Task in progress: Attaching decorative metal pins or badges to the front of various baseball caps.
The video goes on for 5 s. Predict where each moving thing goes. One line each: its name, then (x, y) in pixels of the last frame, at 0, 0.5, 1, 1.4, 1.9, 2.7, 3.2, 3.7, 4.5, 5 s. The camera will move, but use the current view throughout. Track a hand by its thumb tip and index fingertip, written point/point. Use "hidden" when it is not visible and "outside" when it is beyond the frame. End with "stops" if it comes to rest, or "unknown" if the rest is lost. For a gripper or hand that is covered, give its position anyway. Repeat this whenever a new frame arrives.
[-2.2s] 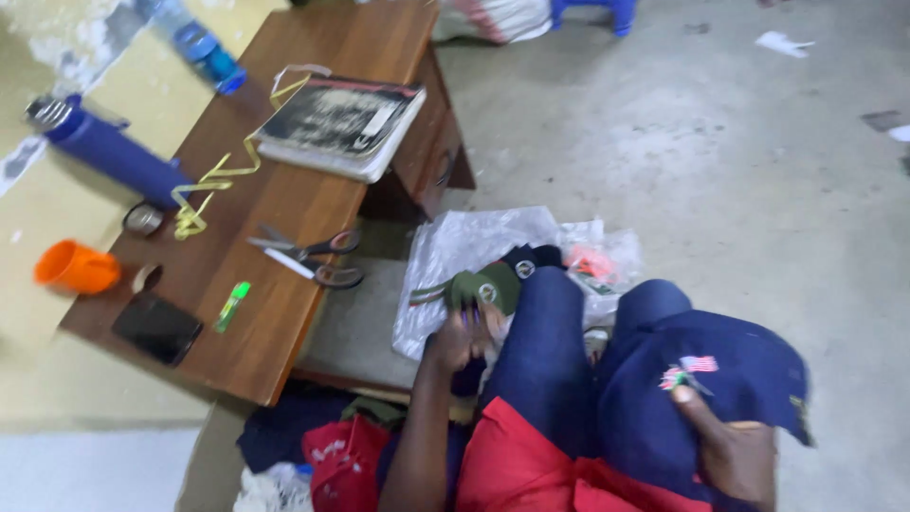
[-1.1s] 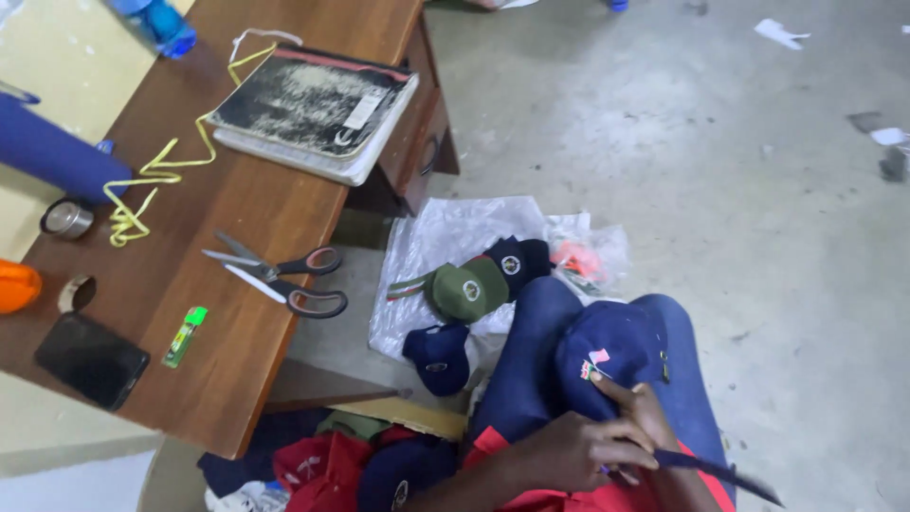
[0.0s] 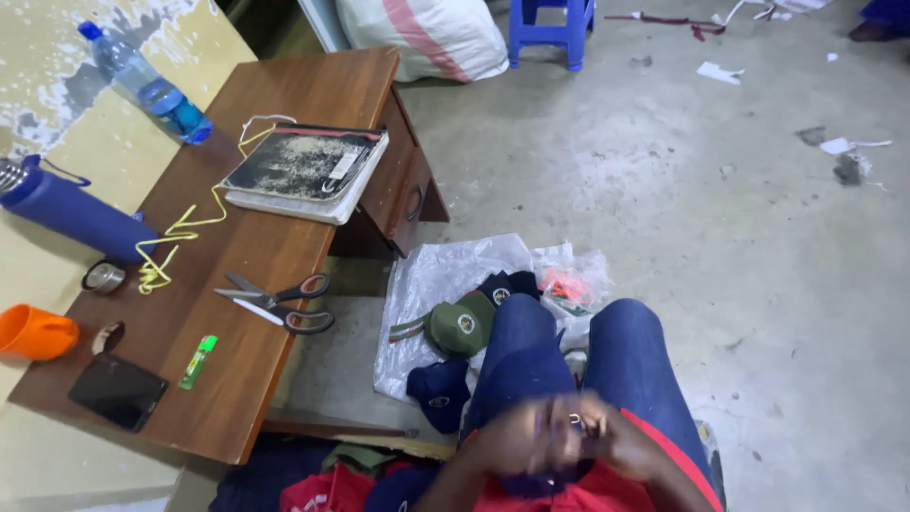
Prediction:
navy cap with flags and brass buckle: (547, 448) (558, 384) (545, 380) (541, 381) (542, 377) (548, 368) (549, 374) (547, 372) (556, 378) (541, 380)
left hand: (557, 440)/(571, 400) (575, 434)/(571, 451) (559, 422)/(558, 439) (562, 423)/(553, 446) (570, 423)/(564, 442) (572, 419)/(569, 434) (572, 426)/(564, 441) (573, 420)/(560, 444) (577, 432)/(576, 438) (584, 418)/(576, 427)
right hand: (561, 438)/(551, 416) (601, 391)/(611, 412) (589, 392)/(577, 389) (583, 404)/(571, 405) (585, 413)/(581, 412) (592, 404)/(593, 392) (591, 411)/(588, 398) (581, 410)/(583, 407) (593, 422)/(596, 419) (577, 432)/(588, 440)

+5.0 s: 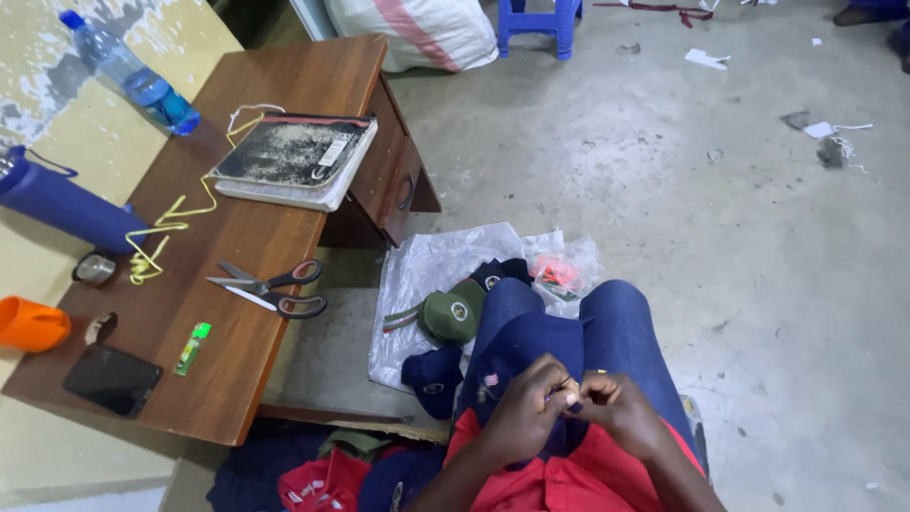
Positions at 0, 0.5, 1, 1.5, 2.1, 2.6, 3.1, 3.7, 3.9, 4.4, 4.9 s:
navy cap with flags and brass buckle: (532, 356) (529, 345) (527, 344) (533, 350) (581, 360) (589, 356) (594, 360) (593, 362) (588, 356) (570, 377) (550, 418)
purple thread snips: hidden hidden (528, 374) (531, 387) (526, 396) (525, 383) (527, 386) (534, 382) (537, 384) (486, 361) (551, 345)
left hand: (572, 389)/(565, 398) (565, 381)/(563, 372) (560, 373)/(545, 371) (559, 379)/(554, 387) (547, 406)/(533, 412) (545, 401)/(533, 399) (563, 402)/(544, 403) (568, 393)/(552, 380) (575, 387)/(548, 380) (515, 346)/(517, 353) (561, 347)/(566, 339)
right hand: (566, 406)/(577, 413) (578, 380)/(566, 393) (555, 394)/(552, 389) (579, 371)/(553, 361) (559, 404)/(604, 409) (563, 409)/(578, 409) (575, 411)/(572, 417) (571, 404)/(586, 385) (565, 405)/(592, 391) (578, 404)/(584, 378) (603, 414)/(591, 389)

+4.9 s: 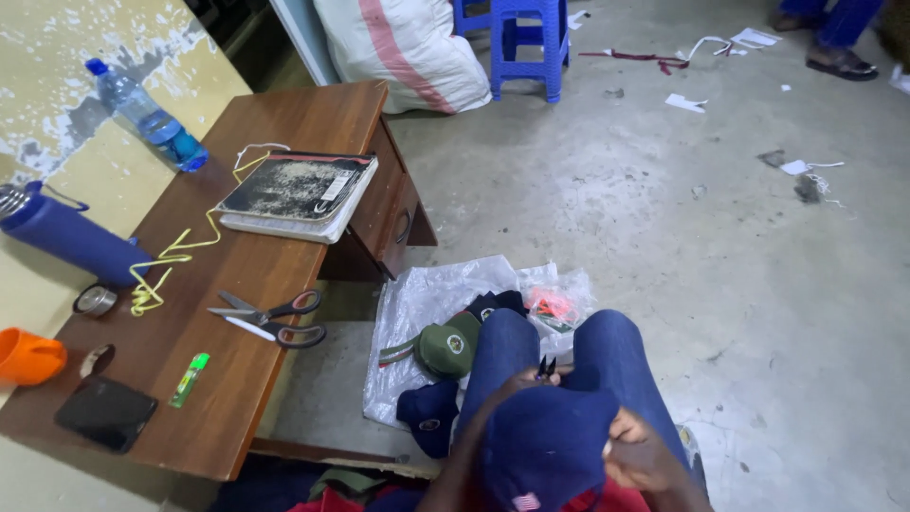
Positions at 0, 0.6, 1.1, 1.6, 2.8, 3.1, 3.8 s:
navy cap with flags and brass buckle: (547, 444) (536, 354) (536, 371) (487, 407) hidden hidden hidden
navy cap with flags and brass buckle: (428, 415) (428, 415) (428, 415) (428, 415) (433, 388) (435, 363) (571, 388)
purple thread snips: (546, 371) (457, 366) hidden hidden hidden hidden hidden
left hand: (556, 372)/(561, 365) (465, 355)/(465, 344) (461, 365)/(458, 343) (447, 390)/(466, 368) (432, 374)/(435, 381) (428, 366)/(433, 359) (475, 391)/(491, 394)
right hand: (598, 436)/(585, 412) (583, 376)/(603, 351) (571, 399)/(566, 360) (553, 415)/(551, 357) unknown

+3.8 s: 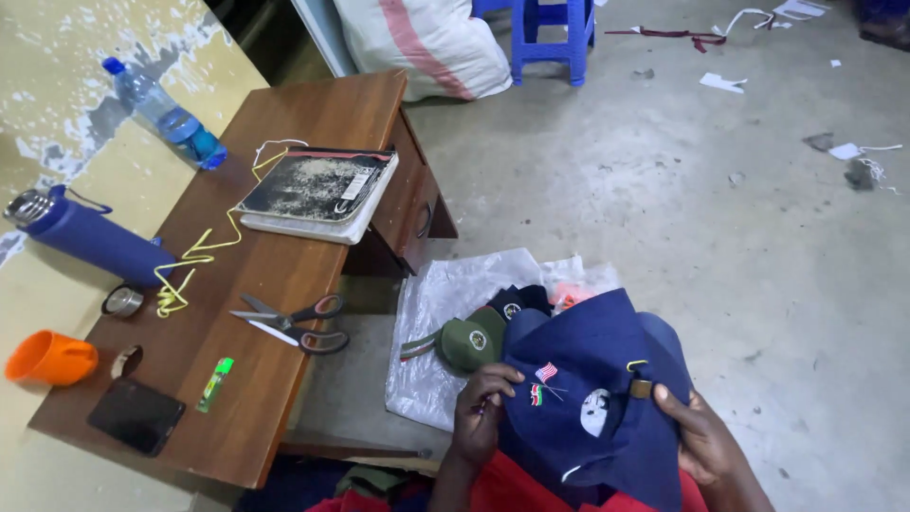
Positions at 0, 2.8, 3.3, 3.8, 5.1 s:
navy cap with flags and brass buckle: (597, 398) hidden hidden hidden (440, 440)
olive green cap: (471, 340) (471, 340) (487, 338) (493, 330) (678, 368)
navy cap with round emblem: hidden hidden hidden (502, 297) (650, 301)
left hand: (495, 394)/(512, 398) (470, 334)/(460, 341) (521, 312)/(519, 304) (488, 306)/(493, 308) (631, 342)/(644, 341)

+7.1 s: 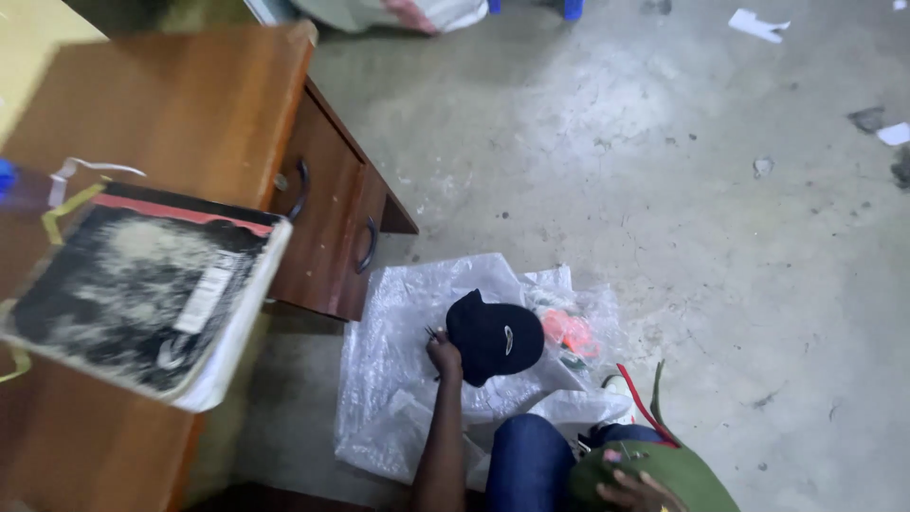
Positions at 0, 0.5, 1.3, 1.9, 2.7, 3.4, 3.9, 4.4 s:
olive green cap: (654, 479) outside outside stops
black cap with emblem and flags: (493, 338) outside outside outside outside outside outside outside
purple thread snips: (434, 337) (471, 393) outside outside outside outside outside outside
left hand: (437, 325)/(448, 330) (535, 504)/outside outside outside outside outside outside outside
right hand: (669, 505)/(639, 470) outside/(737, 509) outside outside outside outside outside outside

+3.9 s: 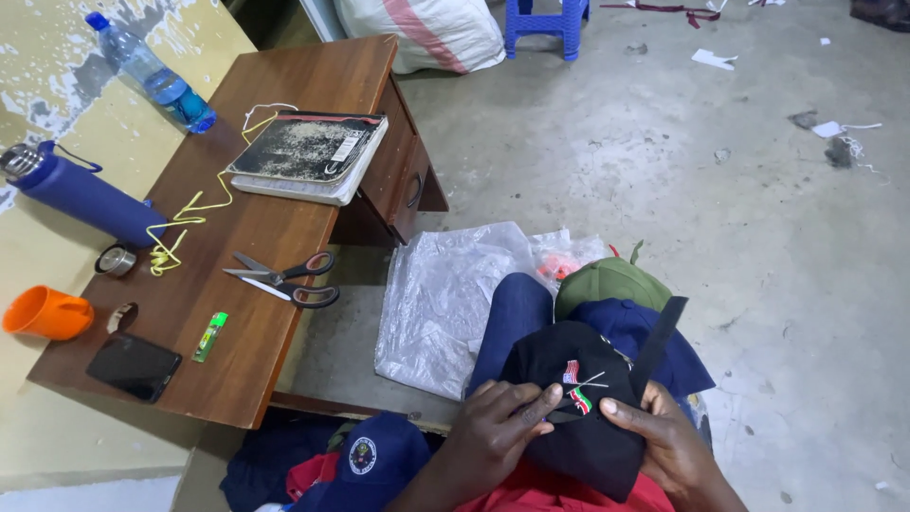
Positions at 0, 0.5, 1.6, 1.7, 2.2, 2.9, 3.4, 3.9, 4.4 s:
black cap with emblem and flags: (576, 402) (573, 403) (565, 398) (561, 395) (561, 398) (560, 377) (568, 384) (515, 332) (511, 341)
purple thread snips: (557, 418) (558, 408) (565, 418) (561, 410) (555, 415) (473, 406) (529, 424) (503, 398) (519, 442)
left hand: (549, 422)/(561, 389) (550, 417)/(555, 388) (553, 426)/(556, 396) (551, 423)/(551, 391) (551, 423)/(547, 389) (488, 383)/(489, 344) (543, 404)/(550, 375) (530, 382)/(531, 373) (565, 451)/(553, 461)
right hand: (606, 404)/(636, 405) (599, 406)/(595, 391) (591, 403)/(585, 384) (589, 403)/(581, 378) (587, 406)/(576, 386) (580, 408)/(587, 361) (579, 415)/(580, 372) (516, 387)/(513, 368) (565, 307)/(533, 345)

